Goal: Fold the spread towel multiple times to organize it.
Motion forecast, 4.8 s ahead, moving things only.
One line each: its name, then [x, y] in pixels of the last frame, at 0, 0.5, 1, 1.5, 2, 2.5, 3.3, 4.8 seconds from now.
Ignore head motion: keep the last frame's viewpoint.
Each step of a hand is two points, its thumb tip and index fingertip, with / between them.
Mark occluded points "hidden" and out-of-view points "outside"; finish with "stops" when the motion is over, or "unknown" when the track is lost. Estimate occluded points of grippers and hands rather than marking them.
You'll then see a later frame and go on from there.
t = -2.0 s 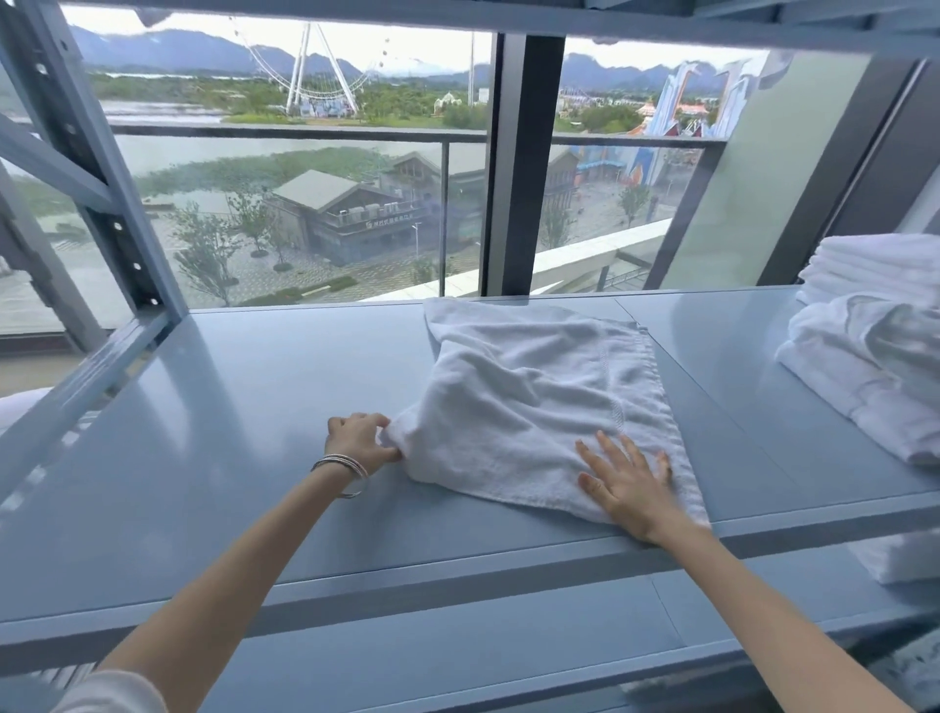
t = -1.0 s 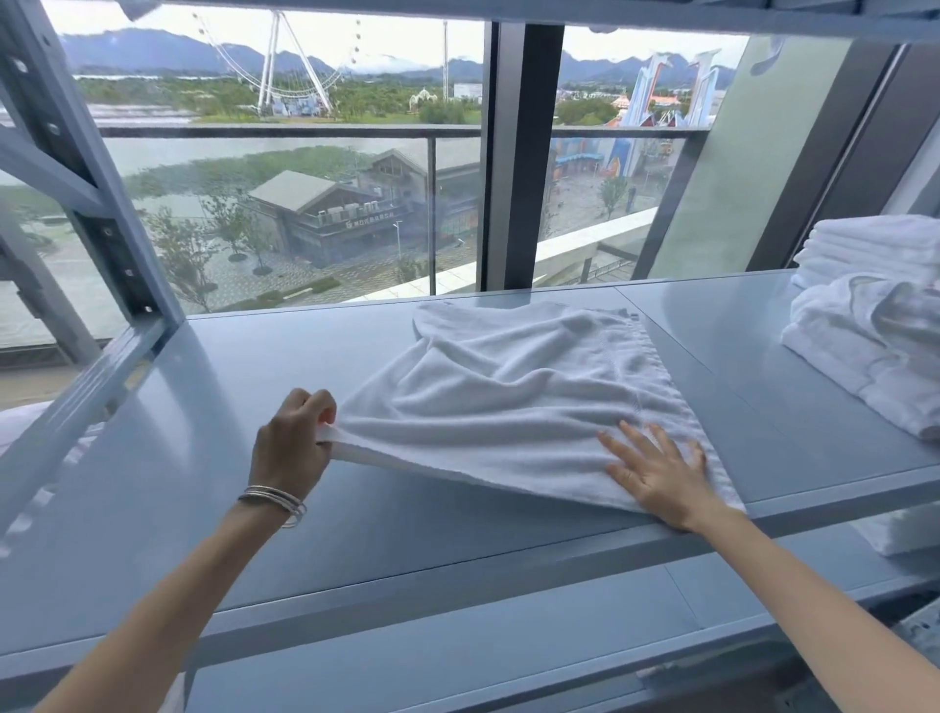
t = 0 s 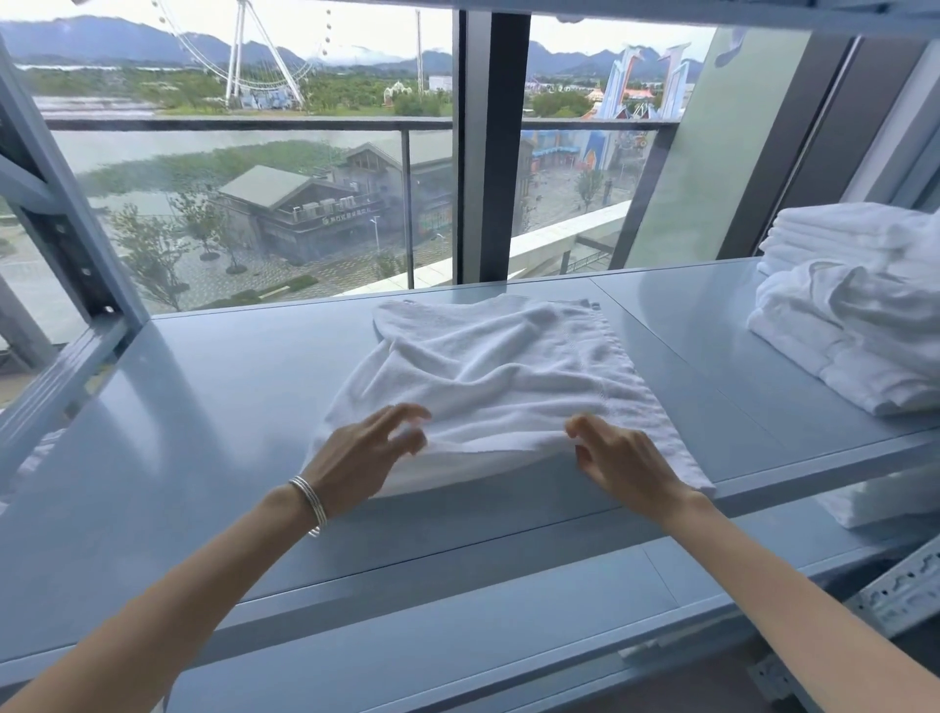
white towel: [496, 388] [495, 396] [489, 404] [523, 390] [593, 363] [608, 357] [586, 391] [470, 408]
left hand: [413, 451]/[421, 442] [279, 490]/[374, 463] [382, 561]/[391, 517] [488, 478]/[516, 441] [450, 397]/[443, 374] [507, 436]/[497, 394] [432, 463]/[442, 457] [525, 482]/[472, 448]
right hand: [594, 459]/[577, 437] [648, 490]/[586, 440] [507, 468]/[510, 430] [541, 459]/[552, 428] [613, 413]/[614, 386] [654, 414]/[636, 385] [612, 437]/[614, 407] [512, 420]/[488, 394]

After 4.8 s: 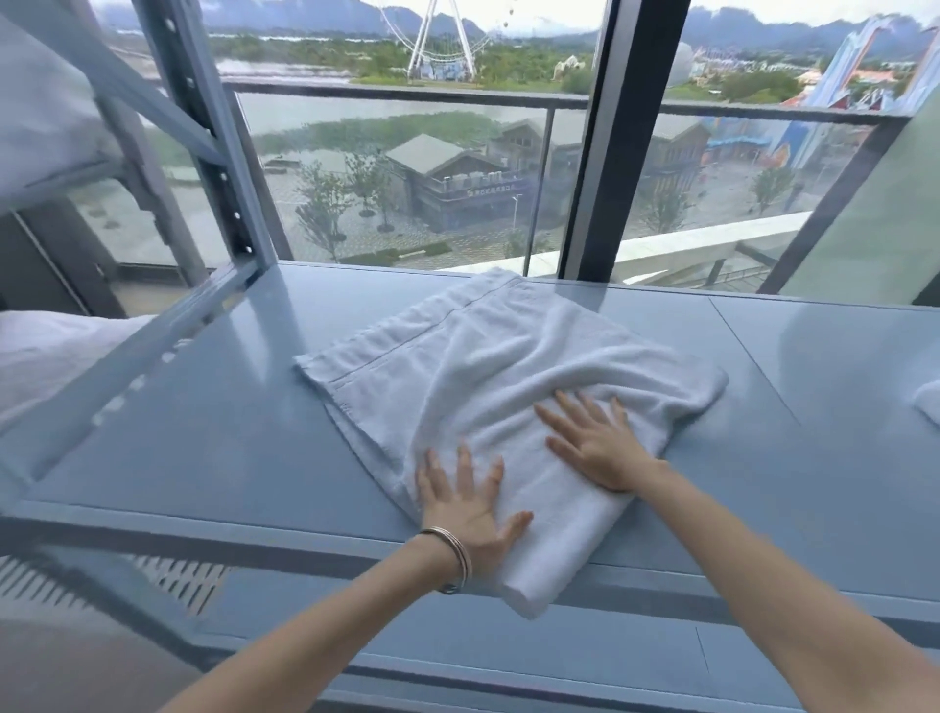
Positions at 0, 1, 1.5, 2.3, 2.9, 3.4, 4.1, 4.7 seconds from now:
white towel: [507, 412] [580, 401] [572, 400] [571, 400] [572, 404] [579, 405] [585, 413] [586, 419]
left hand: [537, 506]/[500, 452] [490, 477]/[492, 480] [418, 472]/[448, 453] [440, 392]/[474, 392] [505, 379]/[491, 351] [488, 356]/[475, 334] [489, 410]/[471, 378] [486, 426]/[476, 394]
right hand: [545, 436]/[536, 401] [634, 520]/[616, 465] [539, 487]/[535, 439] [539, 445]/[547, 418] [667, 414]/[676, 390] [712, 401]/[717, 379] [716, 459]/[704, 418] [703, 461]/[701, 426]

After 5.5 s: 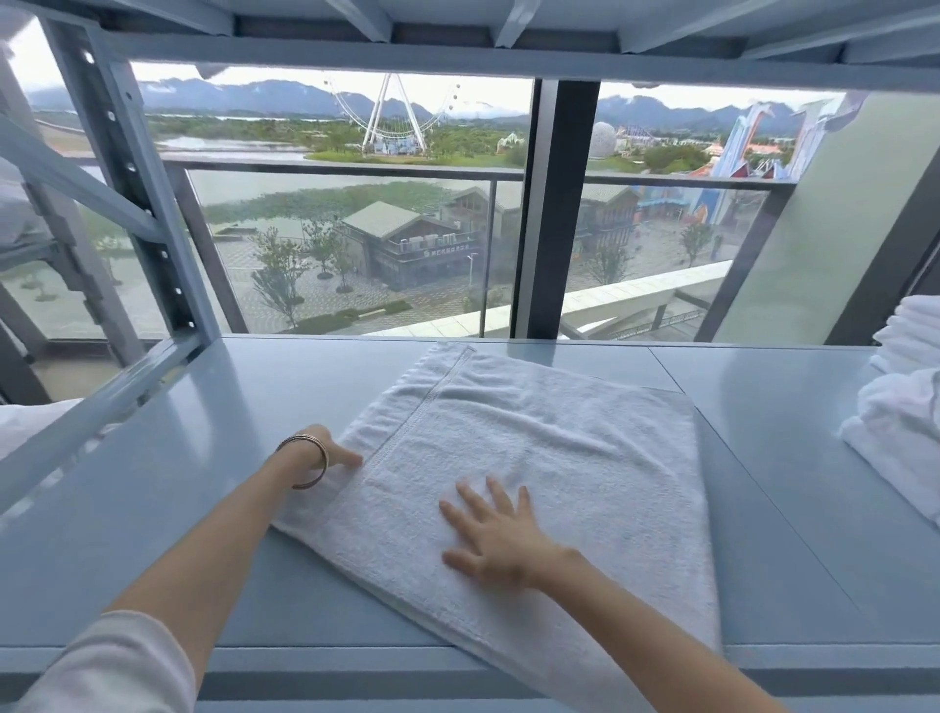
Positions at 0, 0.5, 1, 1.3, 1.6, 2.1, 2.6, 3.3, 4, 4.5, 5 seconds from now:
white towel: [521, 492] [472, 512] [443, 525] [438, 523] [434, 520] [433, 505] [419, 495] [451, 567] [438, 478] [426, 503] [421, 513]
left hand: [357, 460]/[323, 455] [324, 440]/[313, 400] [331, 469]/[325, 439] [367, 468]/[364, 436] [361, 430]/[355, 407] [348, 405]/[353, 379] [367, 412]/[379, 392] [306, 556]/[311, 533] [291, 377]/[305, 360] [231, 471]/[258, 454] [223, 567]/[252, 560]
right hand: [444, 548]/[442, 491] [310, 538]/[343, 493] [387, 527]/[411, 487] [441, 469]/[458, 438] [450, 486]/[484, 455] [412, 431]/[416, 405] [414, 434]/[390, 366] [513, 490]/[501, 486] [569, 351]/[552, 340] [606, 462]/[593, 448] [671, 559]/[639, 550]

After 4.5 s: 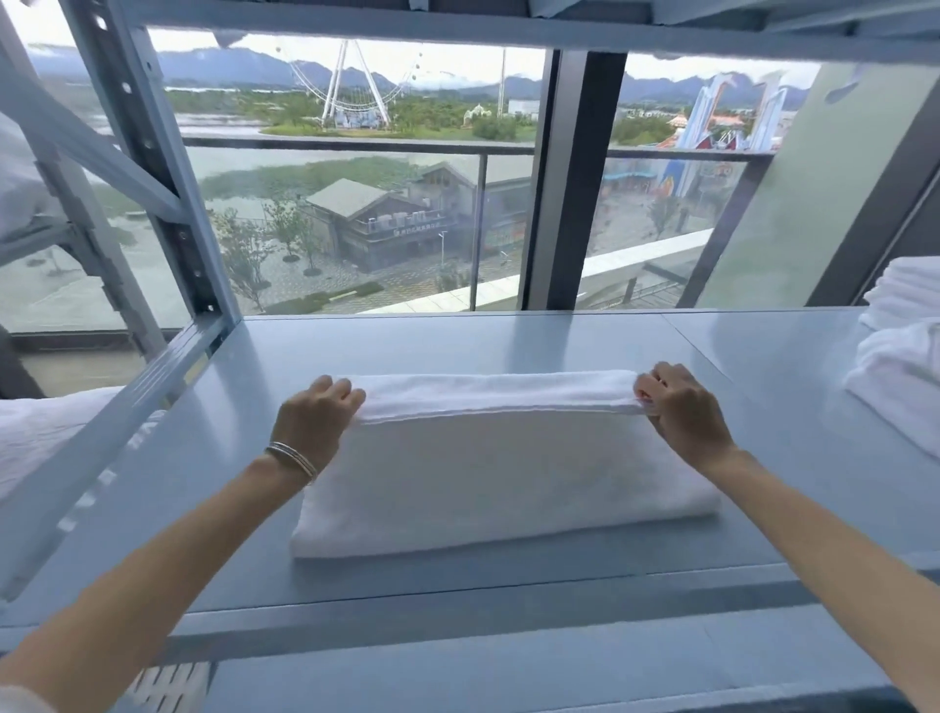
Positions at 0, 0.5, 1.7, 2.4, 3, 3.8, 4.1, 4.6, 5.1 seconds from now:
white towel: [502, 463] [499, 472] [503, 474] [510, 473] [520, 486] [576, 477] [580, 476] [615, 524] [645, 564]
left hand: [311, 444]/[338, 427] [320, 533]/[348, 524] [381, 427]/[365, 396] [406, 432]/[412, 397] [486, 520]/[481, 474] [560, 649]/[531, 526] [510, 659]/[553, 567] [543, 706]/[566, 695] [602, 593]/[592, 554]
right hand: [661, 417]/[651, 404] [726, 498]/[698, 492] [582, 409]/[585, 384] [548, 424]/[564, 398] [479, 491]/[490, 459] [597, 553]/[593, 507] [627, 652]/[600, 546] [692, 691]/[659, 665] [730, 572]/[737, 557]

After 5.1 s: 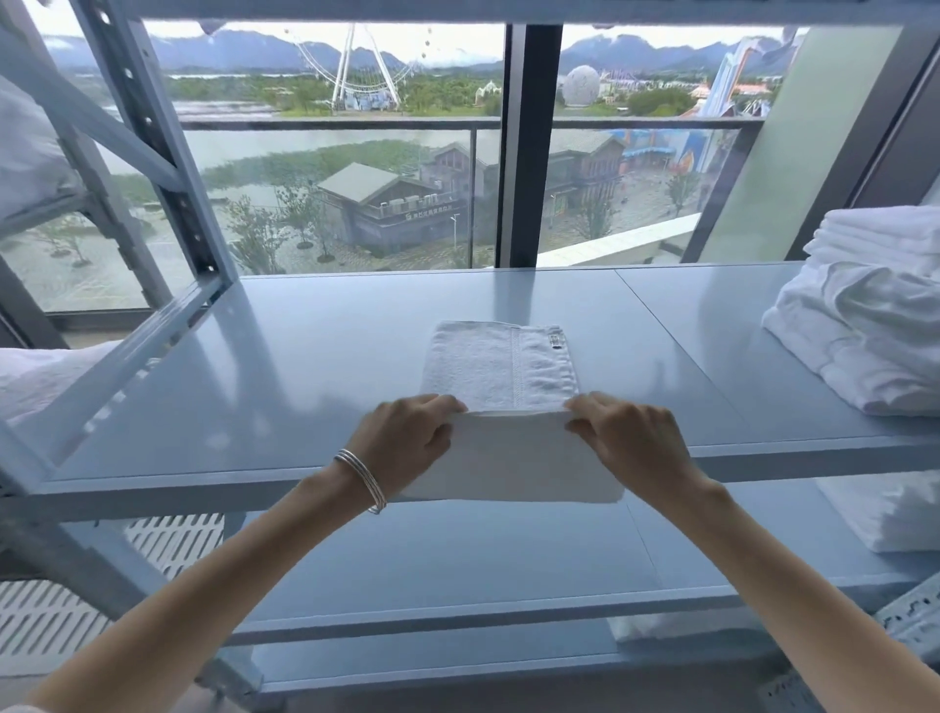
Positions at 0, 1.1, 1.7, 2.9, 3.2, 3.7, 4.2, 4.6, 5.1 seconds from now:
white towel: [502, 415] [507, 406] [500, 406] [496, 400] [496, 386] [490, 343] [489, 310] [528, 308] [636, 313]
left hand: [452, 418]/[463, 407] [469, 352]/[445, 346] [464, 345]/[457, 308] [487, 375]/[464, 343] [502, 437]/[487, 393] [490, 382]/[478, 342] [491, 339]/[480, 308] [530, 338]/[520, 308] [644, 343]/[628, 313]
right hand: [573, 426]/[579, 416] [530, 336]/[539, 339] [519, 345]/[511, 323] [498, 369]/[506, 343] [505, 432]/[525, 403] [497, 379]/[505, 347] [493, 344]/[508, 312] [536, 344]/[547, 312] [650, 351]/[656, 319]

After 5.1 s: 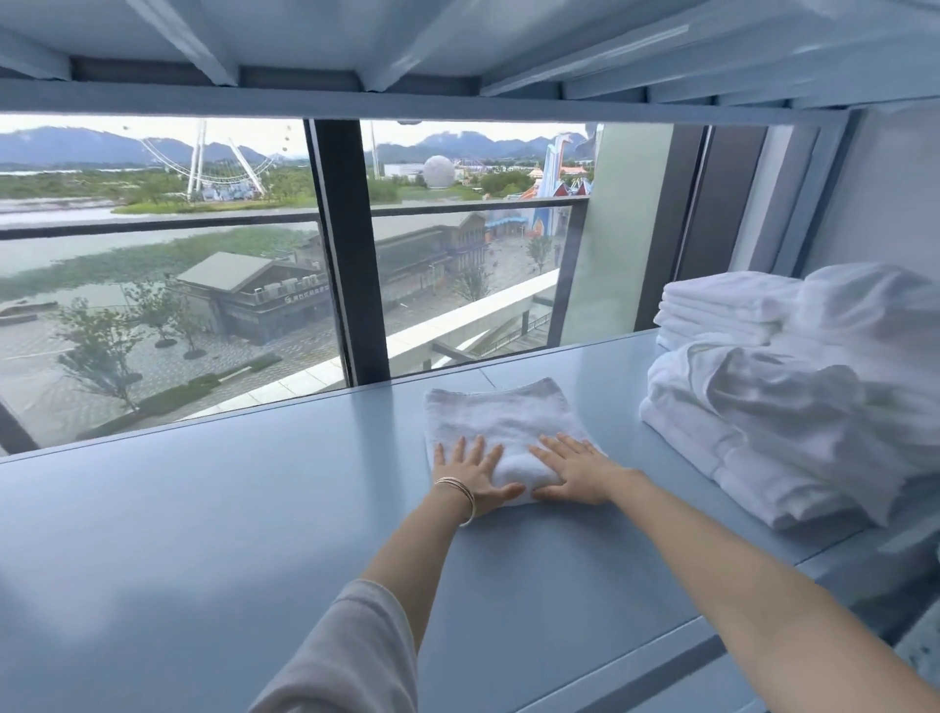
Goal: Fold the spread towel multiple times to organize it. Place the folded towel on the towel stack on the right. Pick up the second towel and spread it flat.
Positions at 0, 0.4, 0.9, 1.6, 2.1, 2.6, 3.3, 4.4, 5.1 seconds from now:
white towel: [507, 438] [549, 417] [547, 399] stops
white towel: [786, 407] [786, 407] [786, 407] [789, 402] [688, 361] [381, 506] [183, 583] [139, 589] [82, 588]
left hand: [522, 485]/[498, 440] [581, 459]/[548, 417] [562, 442]/[541, 406] [732, 405]/[727, 394] [613, 334]/[614, 329] [226, 516]/[224, 505] [8, 639]/[26, 638] outside outside
right hand: [531, 491]/[531, 441] [589, 463]/[576, 417] [587, 437]/[578, 399] [789, 423]/[778, 385] [669, 349]/[666, 323] [320, 501]/[309, 459] [166, 573]/[161, 525] [194, 630]/[200, 634] outside

